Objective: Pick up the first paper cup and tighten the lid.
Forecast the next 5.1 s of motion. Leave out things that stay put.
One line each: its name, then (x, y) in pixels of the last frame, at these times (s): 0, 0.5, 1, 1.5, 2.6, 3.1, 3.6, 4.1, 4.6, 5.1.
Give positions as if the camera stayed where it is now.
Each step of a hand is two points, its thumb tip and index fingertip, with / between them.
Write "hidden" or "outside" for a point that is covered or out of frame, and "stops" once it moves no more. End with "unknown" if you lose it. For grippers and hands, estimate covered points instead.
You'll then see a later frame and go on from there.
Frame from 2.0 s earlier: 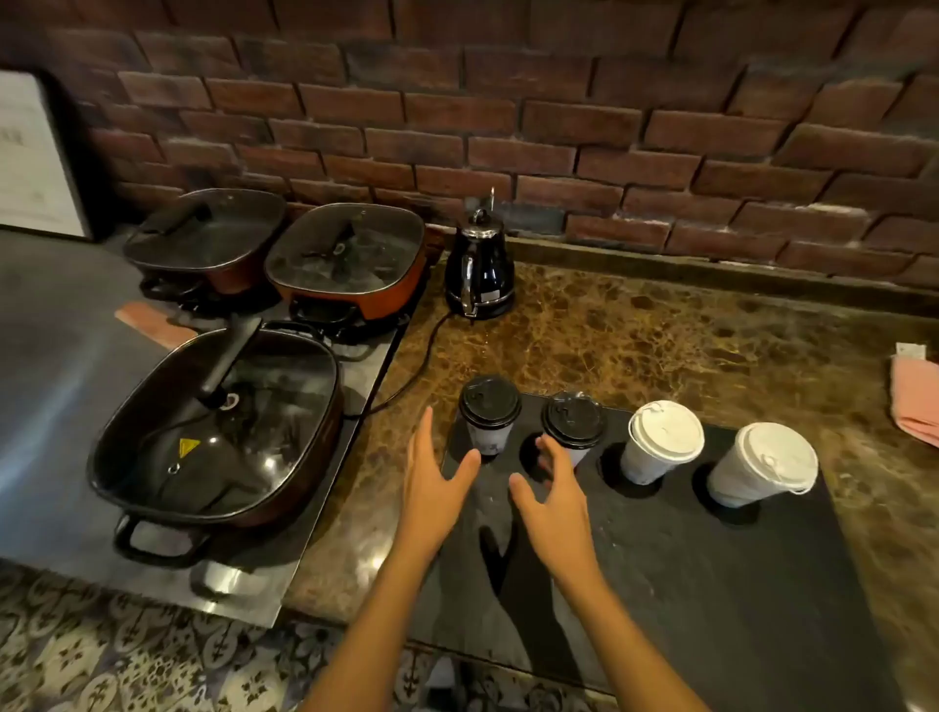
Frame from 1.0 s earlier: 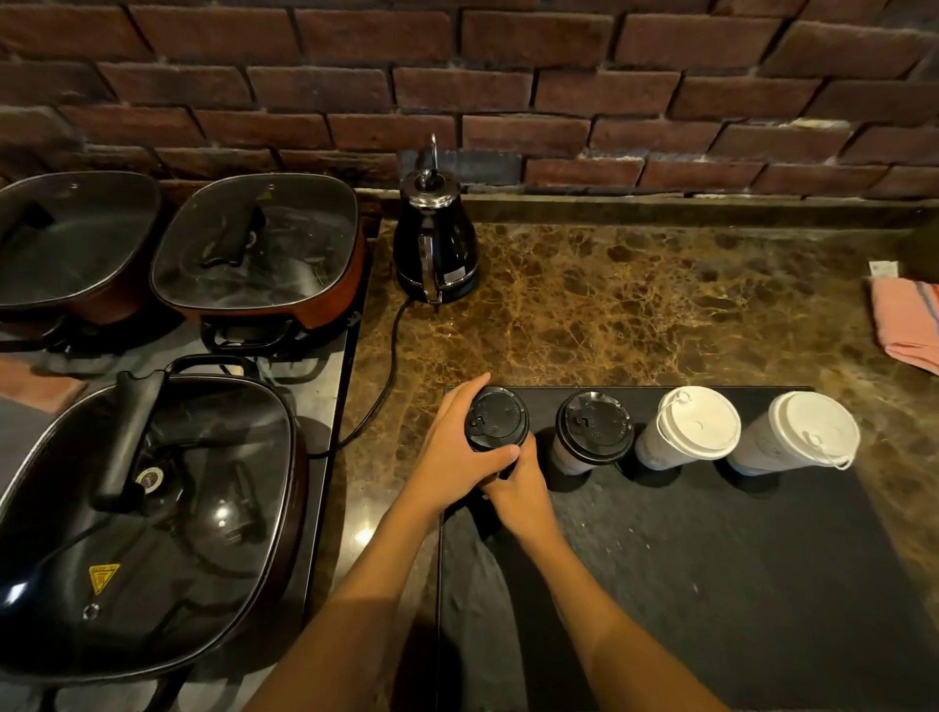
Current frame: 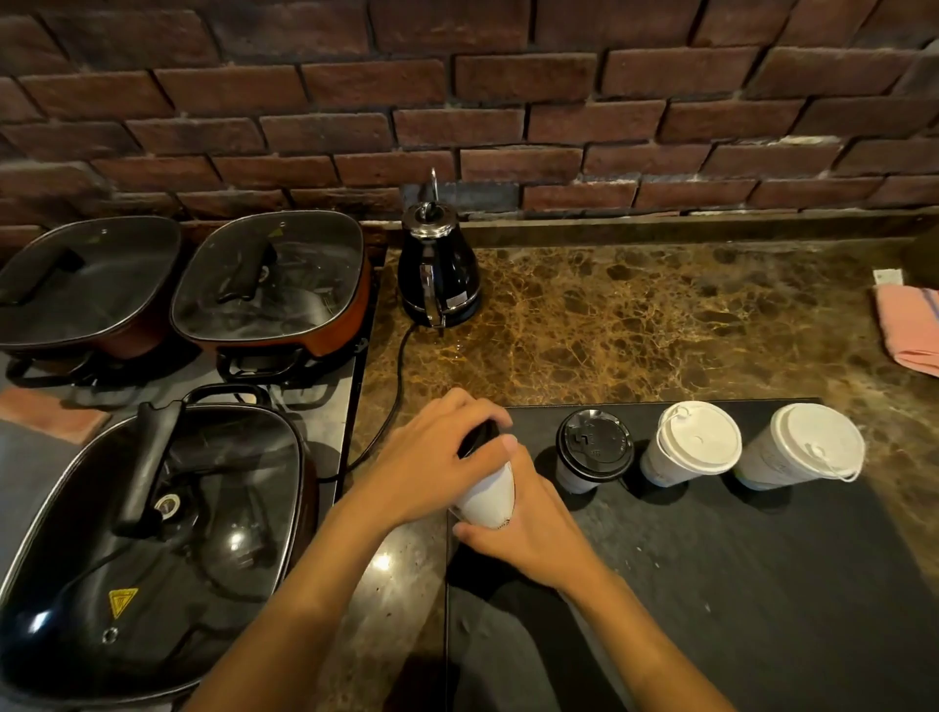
white paper cup with black lid: (483, 476) (496, 483) (487, 456) (486, 439) (490, 444) (491, 438) (516, 478) (525, 472) (523, 443) (535, 447)
left hand: (509, 437)/(513, 425) (517, 421)/(546, 394) (492, 383)/(506, 376) (466, 363)/(489, 362) (456, 343)/(499, 349) (471, 342)/(506, 344) (484, 346)/(531, 334) (507, 367)/(542, 376) (510, 380)/(529, 345) (491, 363)/(507, 336)
right hand: (451, 529)/(477, 441) (453, 530)/(479, 442) (441, 520)/(471, 411) (457, 505)/(482, 377) (472, 509)/(495, 395) (459, 520)/(490, 386) (528, 479)/(494, 437) (495, 505)/(515, 398) (527, 488)/(534, 382) (607, 419)/(557, 385)

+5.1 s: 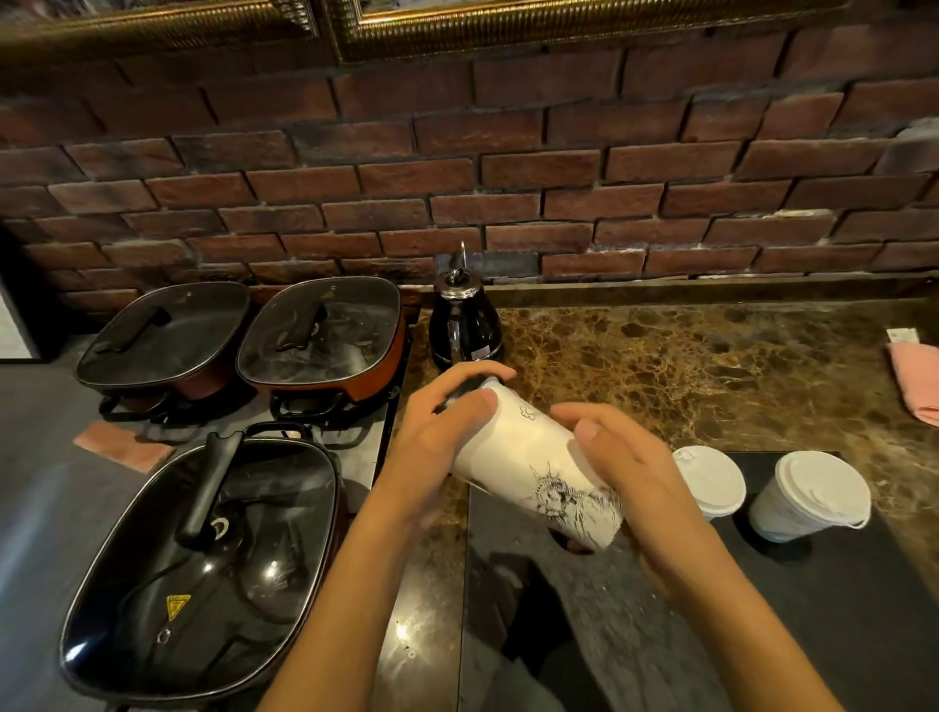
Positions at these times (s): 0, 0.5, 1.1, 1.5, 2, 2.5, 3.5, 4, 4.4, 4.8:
white paper cup with black lid: (531, 462) (563, 434) (579, 432) (585, 446) (567, 462) (556, 462) (506, 460) (479, 483) (472, 494) (495, 488)
left hand: (494, 391)/(510, 372) (496, 403)/(567, 418) (497, 405)/(557, 413) (524, 418)/(551, 412) (525, 429)/(594, 455) (504, 431)/(563, 442) (484, 441)/(468, 421) (436, 439)/(460, 422) (448, 476)/(449, 452) (458, 474)/(470, 458)
right hand: (580, 432)/(547, 410) (568, 391)/(585, 328) (588, 396)/(605, 334) (599, 408)/(625, 360) (579, 426)/(567, 350) (578, 434)/(572, 363) (534, 455)/(536, 408) (485, 483)/(496, 431) (486, 496)/(493, 463) (510, 493)/(507, 470)

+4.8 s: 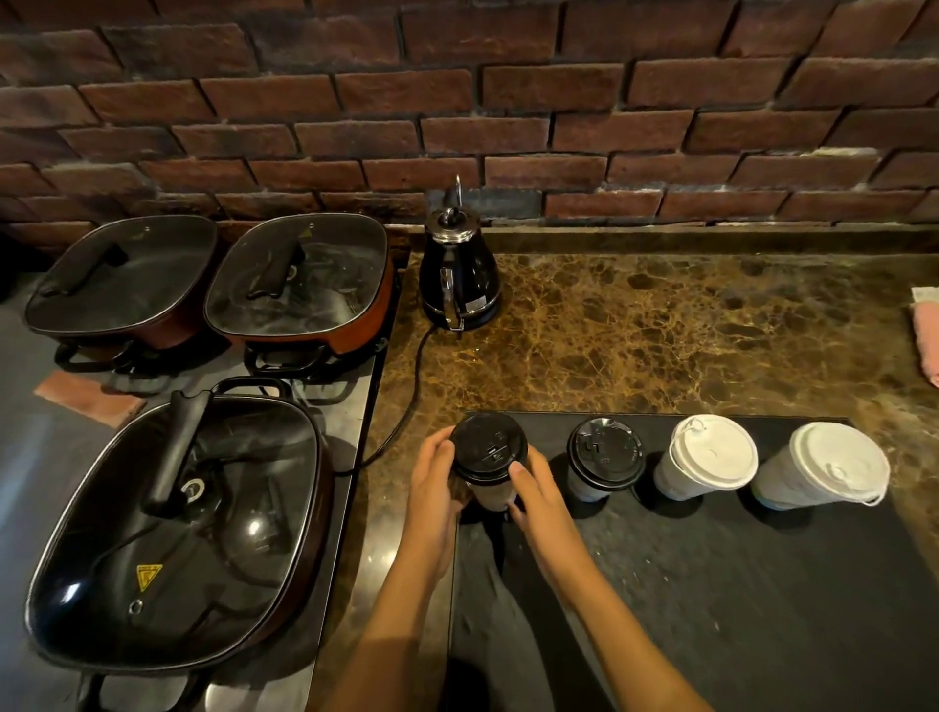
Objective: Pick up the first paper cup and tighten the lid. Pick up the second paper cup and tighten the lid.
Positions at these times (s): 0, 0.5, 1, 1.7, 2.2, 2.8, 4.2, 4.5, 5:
white paper cup with black lid: (490, 458) (493, 453) (489, 456) (574, 512) stops
white paper cup with black lid: (603, 460) (603, 460) (603, 460) (603, 460) (609, 453) (616, 464) (691, 495) (703, 493) (757, 479)
left hand: (450, 441)/(463, 424) (462, 450)/(471, 433) (457, 452)/(462, 437) (594, 433)/(586, 405) (638, 471)/(614, 407) (619, 420)/(618, 403) (683, 404)/(696, 403) (701, 399)/(701, 402) (755, 386)/(764, 371)
right hand: (506, 463)/(503, 436) (513, 473)/(508, 449) (516, 475)/(512, 453) (609, 534)/(613, 518) (585, 485)/(613, 433) (583, 508)/(611, 447) (673, 544)/(683, 416) (694, 524)/(704, 421) (740, 515)/(755, 386)

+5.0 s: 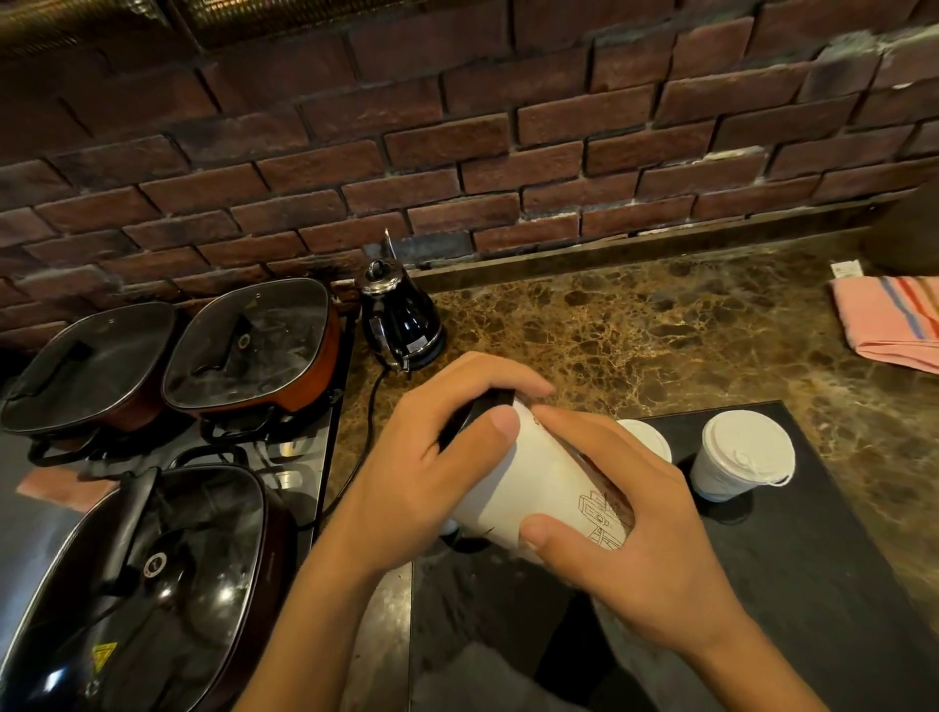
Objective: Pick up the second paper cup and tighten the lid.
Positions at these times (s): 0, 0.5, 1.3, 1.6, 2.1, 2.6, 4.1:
white paper cup with black lid: (531, 486) (502, 521) (511, 500) (513, 505) (510, 518) (519, 542) (527, 506)
left hand: (510, 406)/(544, 388) (489, 418)/(524, 422) (488, 447)/(505, 413) (485, 432)/(515, 397) (492, 442)/(513, 431) (497, 465)/(517, 437) (479, 394)/(502, 359)
right hand: (527, 520)/(532, 403) (489, 575)/(500, 434) (503, 543)/(502, 419) (498, 569)/(504, 434) (490, 591)/(498, 441) (500, 575)/(494, 465) (521, 525)/(513, 432)

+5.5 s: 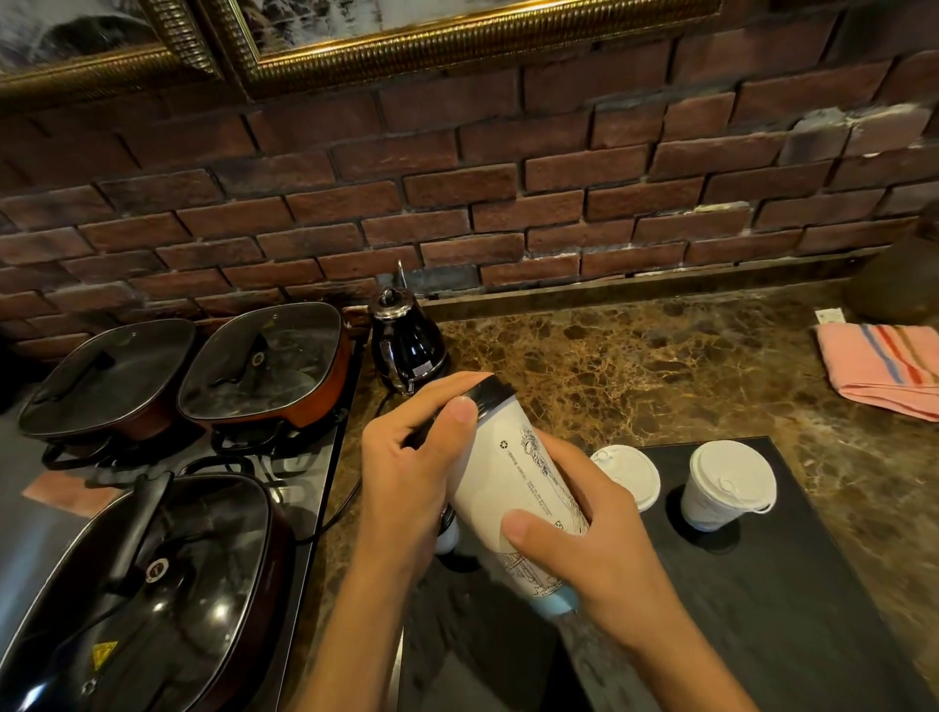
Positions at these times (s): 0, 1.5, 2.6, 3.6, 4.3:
white paper cup with black lid: (514, 493) (503, 478) (515, 521) (505, 541) (499, 526)
left hand: (463, 390)/(481, 371) (447, 373)/(477, 366) (453, 467)/(485, 461) (451, 489)/(490, 473) (478, 491)/(508, 476)
right hand: (504, 519)/(507, 429) (511, 500)/(502, 423) (583, 444)/(537, 442) (552, 463)/(506, 477) (519, 441)/(499, 461)

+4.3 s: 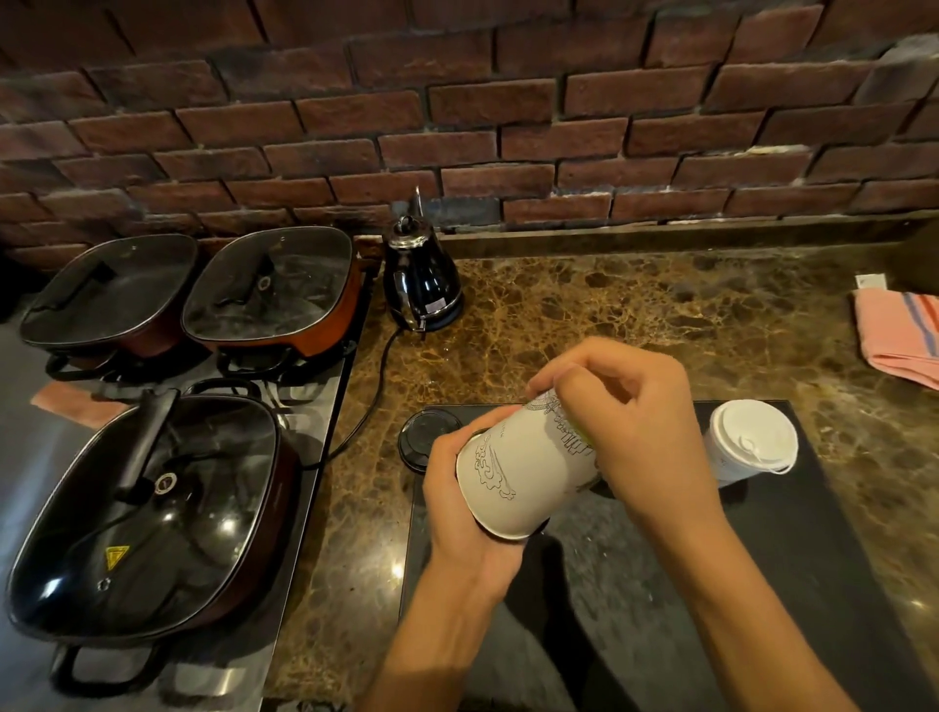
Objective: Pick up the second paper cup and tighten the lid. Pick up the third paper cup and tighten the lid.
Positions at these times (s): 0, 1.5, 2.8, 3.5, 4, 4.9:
white paper cup with black lid: (525, 465) (507, 450) (524, 451) (516, 452) (516, 454) (500, 452)
left hand: (505, 428)/(534, 416) (525, 477)/(502, 389) (502, 459)/(502, 443) (495, 454)/(488, 450) (493, 461)/(490, 456) (623, 431)/(610, 393)
right hand: (557, 377)/(534, 398) (553, 451)/(540, 438) (549, 445)/(536, 435) (539, 441)/(523, 433) (542, 444)/(537, 436) (659, 504)/(666, 473)

